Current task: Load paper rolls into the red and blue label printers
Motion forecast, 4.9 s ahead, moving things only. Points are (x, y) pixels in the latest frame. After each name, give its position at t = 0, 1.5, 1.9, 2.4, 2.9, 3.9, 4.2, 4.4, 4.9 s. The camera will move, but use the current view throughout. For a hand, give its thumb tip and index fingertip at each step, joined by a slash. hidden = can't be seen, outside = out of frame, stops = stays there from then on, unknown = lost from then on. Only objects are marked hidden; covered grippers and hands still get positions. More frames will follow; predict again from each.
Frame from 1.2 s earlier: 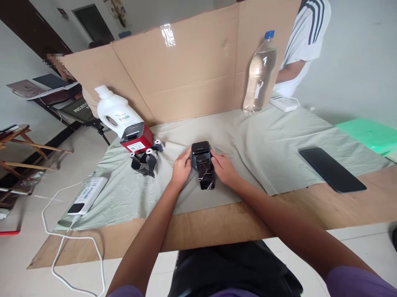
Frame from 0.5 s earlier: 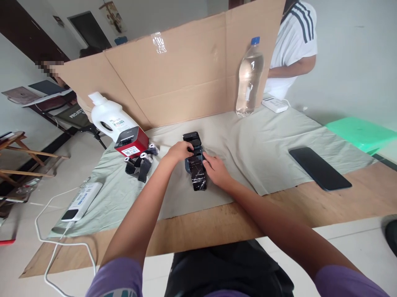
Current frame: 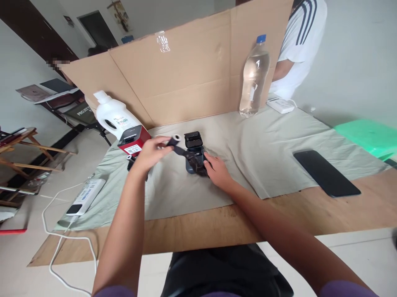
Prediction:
black paper roll with creased tail: (174, 142) (126, 181) (125, 181) (123, 181) stops
black and white paper roll: (146, 161) (146, 161) (146, 161) (147, 158) (148, 158) (181, 157) (187, 163) (188, 163) (188, 158)
left hand: (173, 149)/(174, 144) (139, 154)/(136, 150) (146, 154)/(139, 153) (149, 156)/(147, 156) (150, 159)/(149, 157) (175, 159)/(169, 161) (184, 162)/(181, 156) (186, 161)/(188, 162) (184, 161)/(189, 159)
right hand: (206, 162)/(202, 153) (206, 160)/(202, 154) (206, 161)/(202, 153) (206, 161)/(202, 153) (206, 162)/(203, 155) (193, 159)/(195, 162) (193, 158)/(192, 161) (191, 152)/(194, 155) (192, 147)/(196, 149)

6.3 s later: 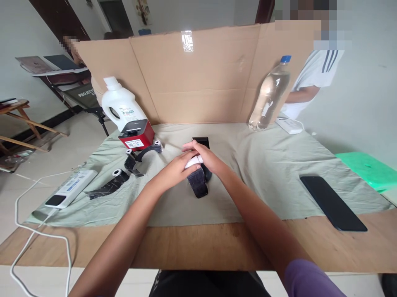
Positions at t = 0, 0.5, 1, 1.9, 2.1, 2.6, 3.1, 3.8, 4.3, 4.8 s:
blue label printer: (202, 145) (202, 145) (202, 145) (202, 145) (202, 145) (202, 145) (199, 162) stops
black and white paper roll: (194, 163) (194, 165) (190, 170) (181, 168) (186, 154) (194, 154) (200, 153) (200, 157) (200, 158) (201, 163)
left hand: (200, 165)/(203, 152) (185, 145)/(194, 147) (175, 157)/(189, 159) (157, 148)/(179, 150) (167, 146)/(180, 148) (190, 156)/(186, 150) (191, 160)/(195, 156) (193, 161)/(195, 152) (192, 164)/(200, 159) (194, 170)/(203, 158)
right hand: (191, 140)/(182, 149) (194, 141)/(183, 140) (189, 140)/(191, 133) (181, 171)/(174, 166) (188, 160)/(180, 155) (199, 157)/(196, 152) (206, 153)/(203, 150) (205, 155)/(201, 154) (205, 156)/(203, 153) (205, 147)/(206, 136)

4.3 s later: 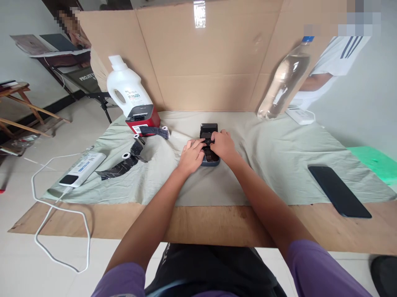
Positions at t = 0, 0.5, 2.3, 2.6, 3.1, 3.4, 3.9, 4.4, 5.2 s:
blue label printer: (210, 147) (210, 147) (206, 146) (237, 128) (277, 131) (277, 129) (280, 128) stops
red label printer: (143, 120) (143, 120) (143, 120) (143, 120) (143, 120) (143, 120) (143, 120) (142, 117) (179, 105)
black and white paper roll: (208, 144) (210, 149) (212, 150) (244, 132) hidden hidden hidden hidden hidden
left hand: (201, 150)/(209, 145) (203, 155)/(212, 145) (209, 159)/(205, 137) (241, 140)/(239, 122) (283, 141)/(282, 127) (260, 138)/(260, 123) (125, 119)/(122, 118) (130, 116)/(135, 124) (167, 114)/(167, 106)
right hand: (214, 143)/(212, 140) (214, 133)/(216, 122) (211, 128)/(209, 135) (252, 110)/(246, 122) (298, 117)/(285, 125) (292, 111)/(297, 109) (165, 127)/(165, 121) (146, 127)/(152, 121) (185, 122)/(194, 96)

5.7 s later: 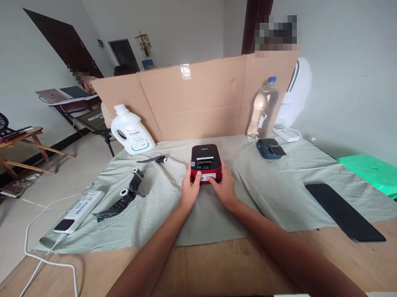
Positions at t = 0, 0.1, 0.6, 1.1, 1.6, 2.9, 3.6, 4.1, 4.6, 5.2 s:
red label printer: (206, 163) (206, 164) (205, 164) (206, 166) (205, 164) (206, 166) (201, 160) (202, 162) (208, 171) (205, 160)
black paper roll with white core: (136, 176) (136, 176) (136, 176) (136, 176) (136, 176) (136, 176) (136, 176) (132, 168) (166, 166) (205, 163)
small black paper roll: hidden hidden hidden hidden (203, 159) (173, 159) (162, 175) stops
left hand: (200, 171)/(195, 160) (199, 171)/(194, 160) (195, 172)/(195, 164) (190, 169)/(194, 166) (189, 166)/(192, 171) (191, 167)/(194, 165) (191, 166)/(193, 163) (192, 167)/(194, 164) (193, 169)/(193, 163) (199, 179)/(205, 171)
right hand: (210, 176)/(218, 158) (210, 177)/(217, 159) (208, 177)/(217, 160) (213, 173)/(217, 160) (213, 170)/(214, 159) (170, 156)/(170, 153) (136, 169)/(144, 164) (132, 171)/(134, 171) unknown

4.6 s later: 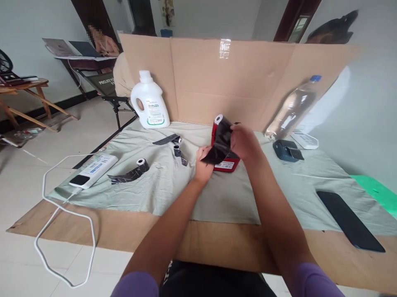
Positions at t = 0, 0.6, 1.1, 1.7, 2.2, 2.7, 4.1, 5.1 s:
red label printer: (227, 158) (227, 147) (227, 146) (226, 150) (226, 152) (227, 152) (225, 152) (223, 151)
black paper roll with white core: (185, 145) (223, 150) (225, 153) (226, 157) stops
black paper roll with smooth tail: (176, 139) (176, 139) (176, 139) (176, 139) (176, 139) (176, 139) (176, 139) (167, 139)
left hand: (214, 153)/(214, 147) (217, 164)/(225, 157) (217, 164)/(225, 156) (215, 164)/(227, 157) (216, 162)/(223, 147) (216, 162)/(220, 145) (216, 161)/(216, 146) (178, 140)/(168, 129)

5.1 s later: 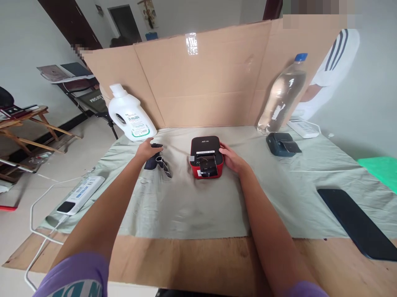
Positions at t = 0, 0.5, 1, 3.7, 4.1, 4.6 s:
red label printer: (207, 158) (206, 158) (207, 158) (141, 143) (138, 145) (138, 145)
black paper roll with white core: (208, 167) (208, 167) (208, 167) (139, 145) (132, 147) (132, 147)
black paper roll with smooth tail: (156, 149) (145, 165) (148, 175) stops
left hand: (163, 150)/(153, 140) (148, 172)/(150, 156) (150, 180)/(146, 162) (128, 139)/(132, 144) (163, 167)/(172, 166) (226, 233)/(235, 212)

